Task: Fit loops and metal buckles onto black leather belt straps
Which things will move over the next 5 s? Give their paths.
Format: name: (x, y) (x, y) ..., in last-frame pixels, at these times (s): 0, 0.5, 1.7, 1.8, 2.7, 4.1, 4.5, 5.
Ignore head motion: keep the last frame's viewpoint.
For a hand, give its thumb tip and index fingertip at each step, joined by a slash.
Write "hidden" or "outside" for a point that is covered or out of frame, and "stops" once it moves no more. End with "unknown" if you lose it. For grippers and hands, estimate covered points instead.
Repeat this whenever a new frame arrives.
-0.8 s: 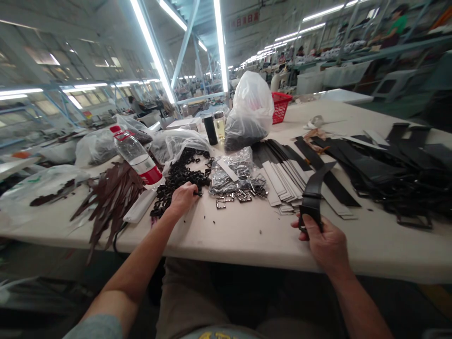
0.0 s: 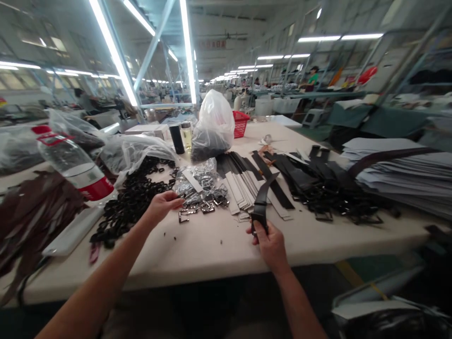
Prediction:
black leather strap with buckle attached: (261, 202) (262, 208) (258, 206) (257, 206) (257, 206) (256, 207) (258, 210) (250, 202)
small black belt loop: (181, 198) (248, 214) (258, 220) (257, 220) (258, 223) (254, 222) (258, 220) hidden
left hand: (187, 202)/(181, 204) (249, 216)/(247, 219) (258, 224)/(257, 220) (260, 226)/(258, 219) (257, 225)/(260, 221) (253, 226)/(257, 227) (258, 223)/(249, 223) (251, 204)/(258, 211)
right hand: (256, 223)/(253, 228) (257, 223)/(253, 228) (253, 225)/(249, 229) (254, 225)/(249, 230) (253, 226)/(250, 232) (254, 228)/(249, 231) (256, 225)/(253, 232) (254, 227)/(253, 237)

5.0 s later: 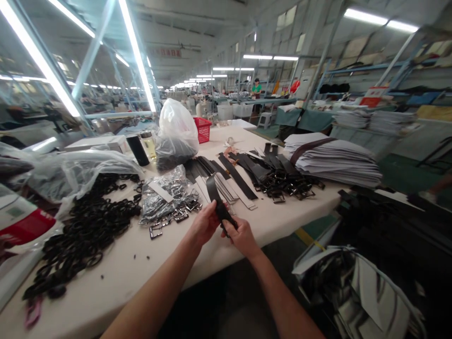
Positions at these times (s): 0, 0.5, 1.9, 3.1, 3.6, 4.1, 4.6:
black leather strap with buckle attached: (216, 199) (208, 196) (211, 195) (220, 197) (218, 197) (209, 183) (270, 153)
left hand: (216, 201)/(224, 206) (222, 213)/(223, 209) (224, 214)/(227, 212) (224, 212)/(227, 225) (226, 214)/(227, 223) (207, 206)/(215, 212) (208, 203)/(217, 206)
right hand: (222, 221)/(223, 231) (221, 220)/(217, 218) (220, 219)/(220, 228) (229, 214)/(225, 225) (225, 217)/(223, 226) (211, 198)/(214, 204) (270, 152)/(274, 154)

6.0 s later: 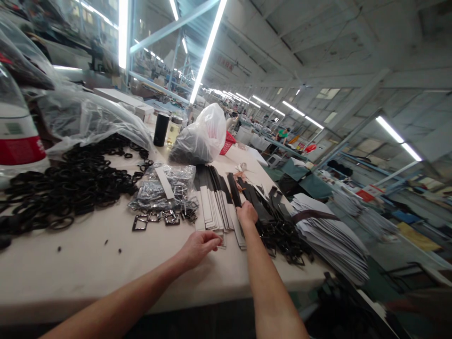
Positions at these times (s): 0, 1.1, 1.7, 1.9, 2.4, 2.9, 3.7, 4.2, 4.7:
black leather belt strap: (237, 200) (225, 281) (176, 266) (173, 267) (207, 268) (236, 249) (231, 261) (233, 264) (229, 268)
left hand: (221, 241)/(222, 245) (175, 231)/(176, 225) (173, 245)/(172, 232) (173, 242)/(170, 233) (181, 250)/(178, 239) (186, 245)/(181, 236) (178, 240)/(175, 233) (188, 257)/(189, 254) unknown
right hand: (238, 206)/(242, 205) (264, 279)/(260, 274) (167, 268)/(174, 251) (161, 272)/(180, 246) (208, 262)/(202, 249) (186, 259)/(193, 239) (179, 253)/(183, 247) (181, 255)/(186, 256) (184, 251)/(191, 253)

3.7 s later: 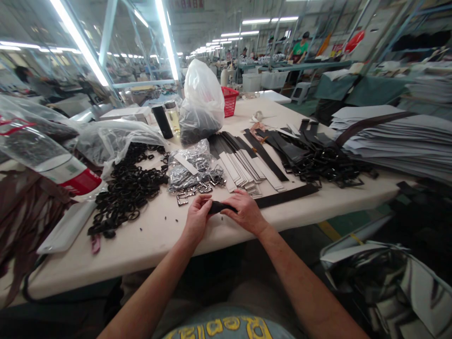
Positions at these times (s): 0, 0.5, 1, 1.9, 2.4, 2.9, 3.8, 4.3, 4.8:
black leather belt strap: (267, 201) (271, 203) (269, 208) (277, 206) (278, 204) (285, 206) (277, 204) (277, 207) (276, 210)
small black belt loop: hidden hidden hidden (143, 198) (181, 185) (219, 190) (220, 190) (222, 193) (224, 197)
left hand: (214, 199)/(210, 197) (227, 209)/(229, 207) unknown
right hand: (220, 209)/(222, 204) (224, 211)/(229, 211) (226, 208)/(232, 208) (228, 201)/(228, 200) (229, 200)/(228, 201) (234, 195)/(233, 197) (231, 198)/(230, 200) (231, 201)/(235, 202) (231, 202)/(235, 204)

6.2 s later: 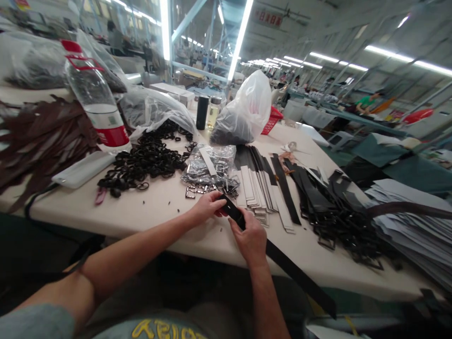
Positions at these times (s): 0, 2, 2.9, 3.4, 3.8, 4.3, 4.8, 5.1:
black leather belt strap: (277, 256) (254, 234) (281, 263) (279, 257) (287, 262) (248, 235) (241, 231) (244, 231)
metal belt buckle: (191, 193) (202, 190) (203, 193) (202, 195) (216, 190) (226, 199) (235, 211) (242, 222)
left hand: (232, 203)/(227, 203) (195, 193)/(199, 195) (204, 194)/(201, 197) (207, 191)/(204, 188) (218, 189)/(213, 189) (230, 192)/(222, 191) (236, 203)/(229, 203) (240, 218)/(231, 218)
right hand: (233, 218)/(238, 208) (237, 222)/(239, 214) (238, 221)/(241, 214) (237, 219)/(240, 211) (240, 219)/(242, 212) (242, 232)/(246, 224) (236, 233)/(242, 227) (238, 230)/(243, 223)

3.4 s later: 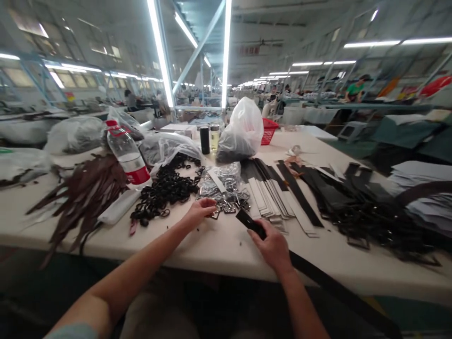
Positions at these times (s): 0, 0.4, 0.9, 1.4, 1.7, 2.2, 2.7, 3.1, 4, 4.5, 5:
black leather belt strap: (300, 264) (310, 268) (263, 244) (256, 241) (258, 240) (261, 262) (257, 259) (255, 258) (245, 255) (225, 260) (267, 222)
metal belt buckle: (214, 213) (225, 206) (234, 212) (244, 221) (252, 230) (255, 237) (256, 238) (254, 239) (251, 243) (216, 261) (226, 250)
left hand: (218, 208)/(216, 206) (227, 204)/(223, 205) (238, 204)/(231, 205) (244, 213)/(239, 215) (250, 227)/(243, 229) (249, 228)/(242, 230) (254, 233)/(246, 216) (252, 232)/(246, 224) (245, 244)/(250, 222) (215, 258)/(213, 258) (229, 256)/(229, 261)
right hand: (251, 230)/(253, 223) (253, 230)/(255, 223) (257, 241)/(259, 233) (252, 243)/(256, 237) (252, 240)/(257, 232) (257, 246)/(249, 245) (255, 243)/(250, 244) (253, 243)/(249, 246) (245, 243)/(245, 252) (228, 262)/(238, 272) (236, 233)/(236, 241)

